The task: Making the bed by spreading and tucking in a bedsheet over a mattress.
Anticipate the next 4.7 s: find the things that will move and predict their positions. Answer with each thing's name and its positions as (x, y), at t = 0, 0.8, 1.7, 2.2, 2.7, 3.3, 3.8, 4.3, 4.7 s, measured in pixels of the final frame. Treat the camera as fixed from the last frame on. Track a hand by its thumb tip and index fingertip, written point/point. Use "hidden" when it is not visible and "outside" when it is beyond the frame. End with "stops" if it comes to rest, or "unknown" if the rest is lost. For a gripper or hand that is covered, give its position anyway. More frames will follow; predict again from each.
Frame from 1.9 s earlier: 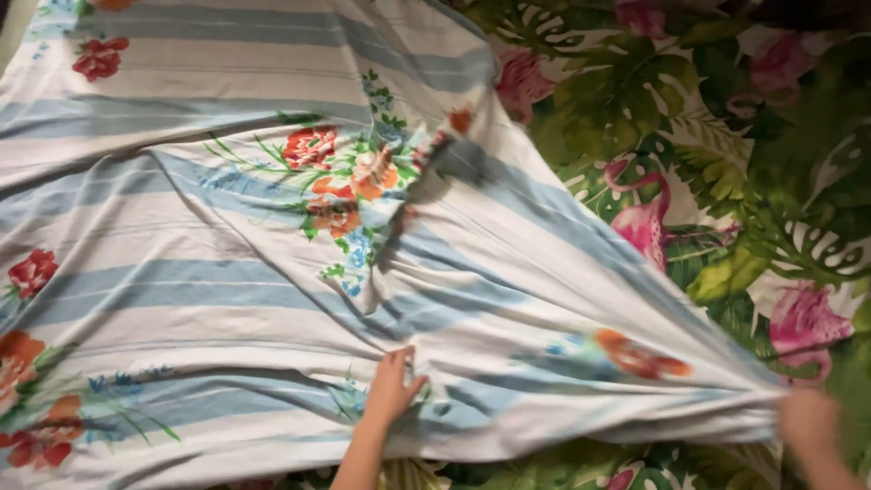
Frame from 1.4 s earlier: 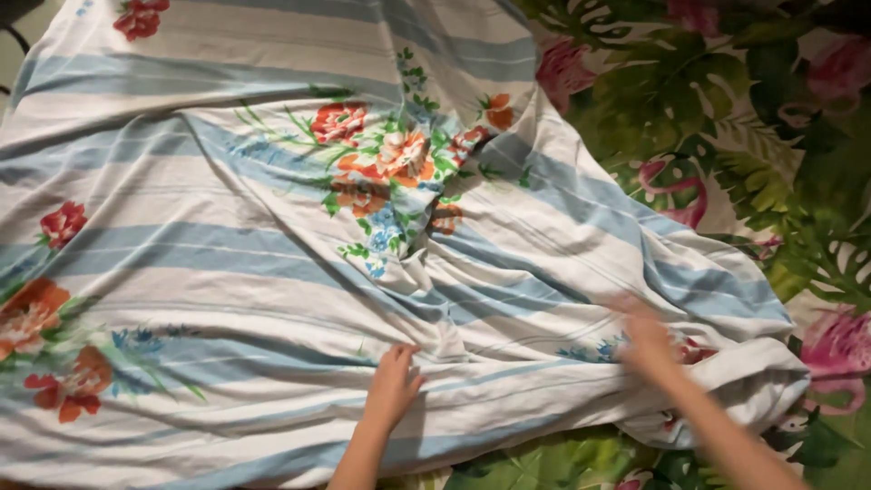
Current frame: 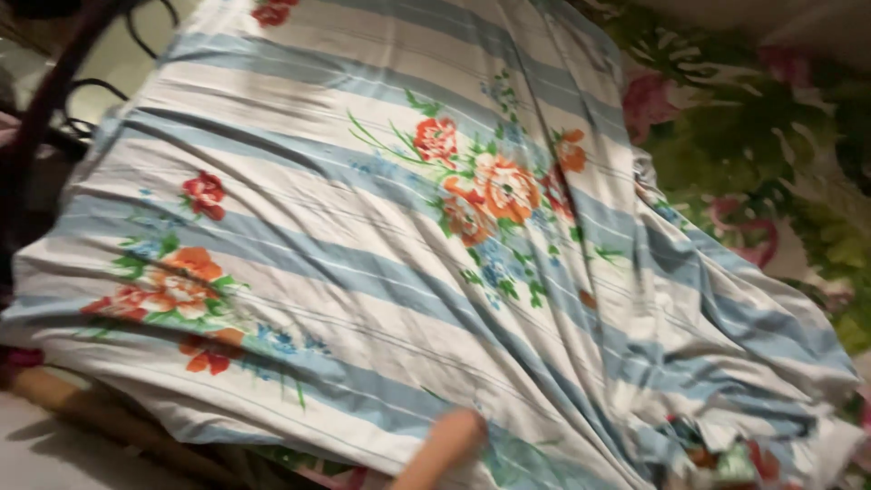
blue and white striped floral bedsheet: (435, 245) (464, 255) (550, 260) (644, 292) (743, 365) (780, 412) (725, 375) (805, 413) outside
left hand: (476, 432)/(475, 427) (514, 386)/(525, 355) (645, 468)/(645, 457) (759, 444)/(780, 421) (835, 456)/outside (785, 423)/(797, 420) (798, 407)/(794, 406) outside outside

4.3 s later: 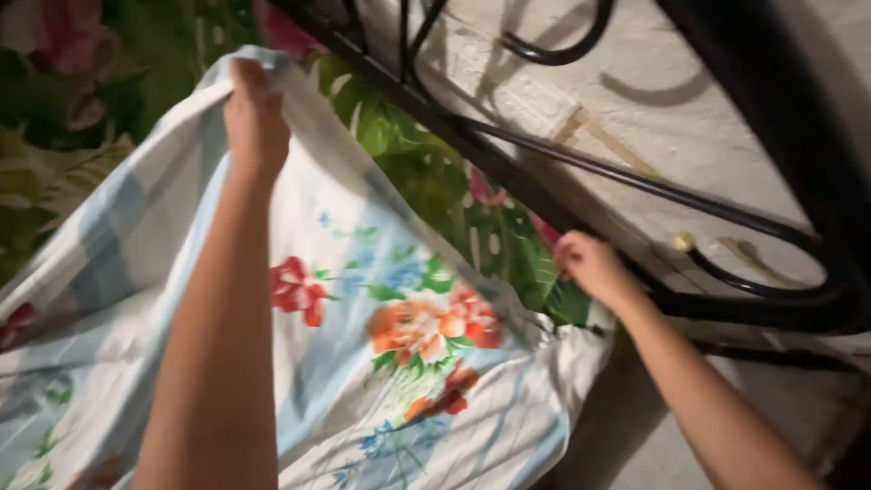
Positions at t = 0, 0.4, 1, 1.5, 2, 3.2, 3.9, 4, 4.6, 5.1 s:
blue and white striped floral bedsheet: (299, 327) (300, 316) (358, 302) (382, 289) (389, 294) (436, 271) (455, 290) (452, 297) (380, 308) (314, 341)
left hand: (276, 99)/(267, 83) (449, 261)/(460, 234) (512, 239)/(512, 223) (556, 259)/(562, 224) (560, 291)/(565, 237) (611, 251)/(610, 228) (592, 284)/(602, 264) (589, 306)/(605, 277) (514, 354)/(526, 324) (416, 356)/(404, 318)
right hand: (558, 255)/(561, 256) (547, 347)/(561, 317) (652, 297)/(649, 311) (617, 323)/(630, 312) (620, 316)/(625, 304) (600, 337)/(603, 333) (597, 365)/(591, 366) (595, 377)/(584, 376) (560, 381)/(552, 377) (545, 467)/(535, 448)

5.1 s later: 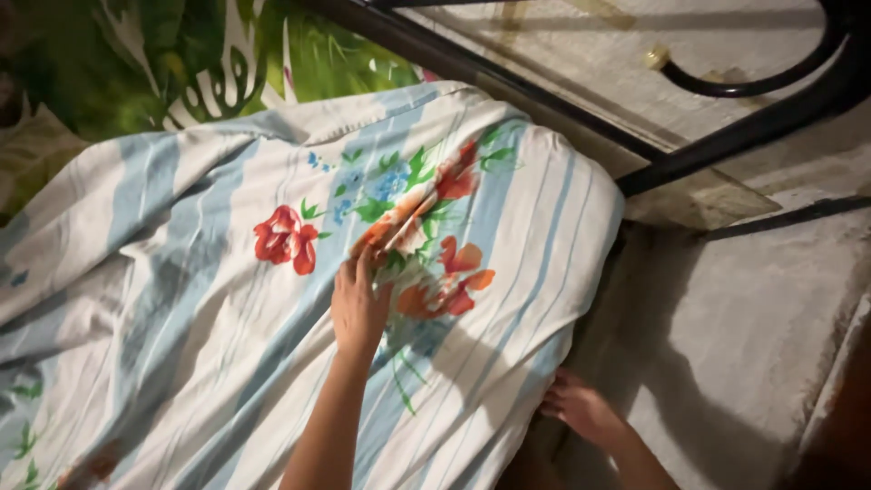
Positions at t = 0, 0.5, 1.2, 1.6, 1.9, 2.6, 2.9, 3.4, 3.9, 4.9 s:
blue and white striped floral bedsheet: (279, 293) (284, 298) (215, 335) (205, 304) (232, 248) (228, 234) (214, 223) (120, 172) (89, 164) (223, 393)
left hand: (390, 284)/(365, 243) (391, 302)/(375, 264) (310, 275)/(267, 242) (280, 197)/(243, 169) (237, 116)/(233, 112) (197, 160)/(158, 125) (146, 91)/(138, 83) (146, 22)/outside (164, 5)/outside (191, 422)/(159, 414)
right hand: (555, 383)/(543, 369) (538, 387)/(544, 383) (470, 205)/(475, 177) (387, 140)/(379, 95) (362, 37)/(363, 29) (334, 68)/(324, 8) (308, 64)/(309, 5) (282, 45)/outside (286, 45)/outside (279, 229)/(242, 212)

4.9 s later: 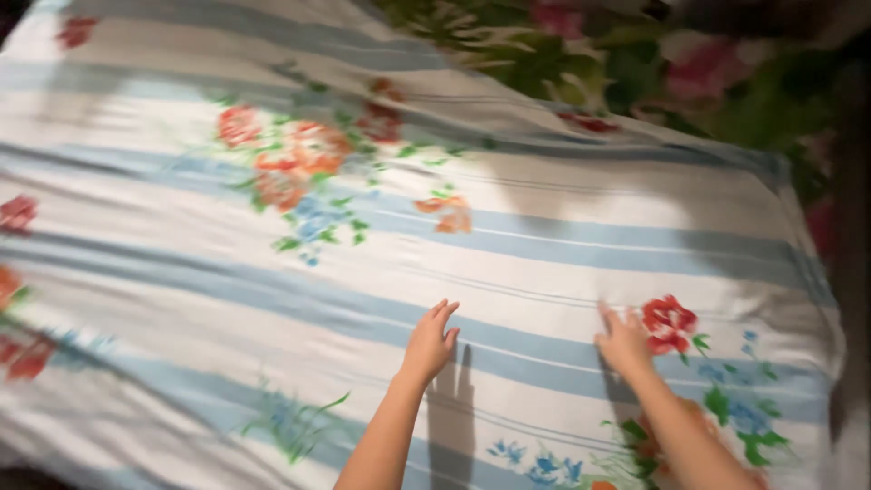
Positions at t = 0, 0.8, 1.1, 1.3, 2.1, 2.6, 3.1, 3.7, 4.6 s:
blue and white striped floral bedsheet: (388, 259) (388, 259) (228, 244) (224, 240) (219, 226) (200, 211) (101, 197) outside outside
left hand: (454, 331)/(455, 305) (186, 354)/(168, 345) (126, 339)/(99, 346) (138, 331)/(122, 335) (166, 353)/(144, 327) (180, 330)/(177, 313) outside outside outside
right hand: (599, 334)/(605, 301) (339, 310)/(340, 276) (299, 287)/(304, 278) (306, 278)/(313, 274) (318, 299)/(330, 255) (237, 290)/(227, 251) (95, 256)/(95, 234) outside outside

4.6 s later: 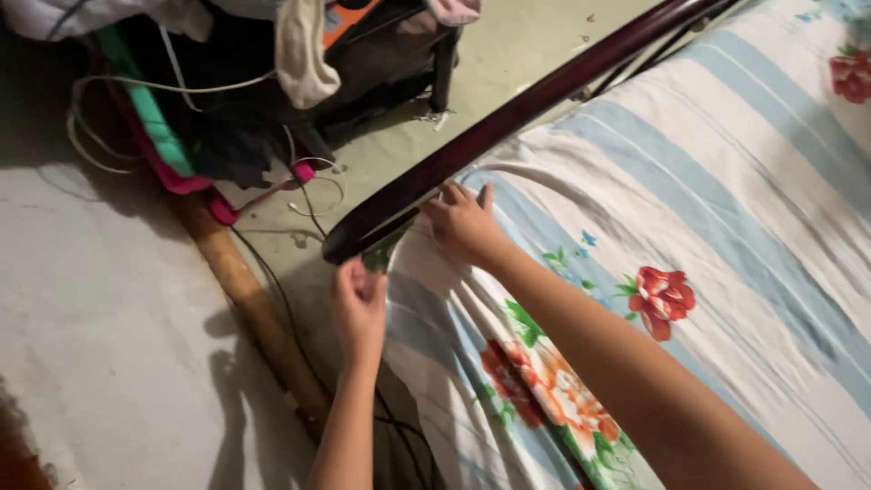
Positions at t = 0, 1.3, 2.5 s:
blue and white striped floral bedsheet: (660, 272) (640, 267) (642, 230)
left hand: (386, 278)/(369, 258) (351, 258)/(350, 266) (407, 236)/(383, 231)
right hand: (440, 227)/(429, 195) (406, 238)/(400, 230) (515, 131)/(513, 125)

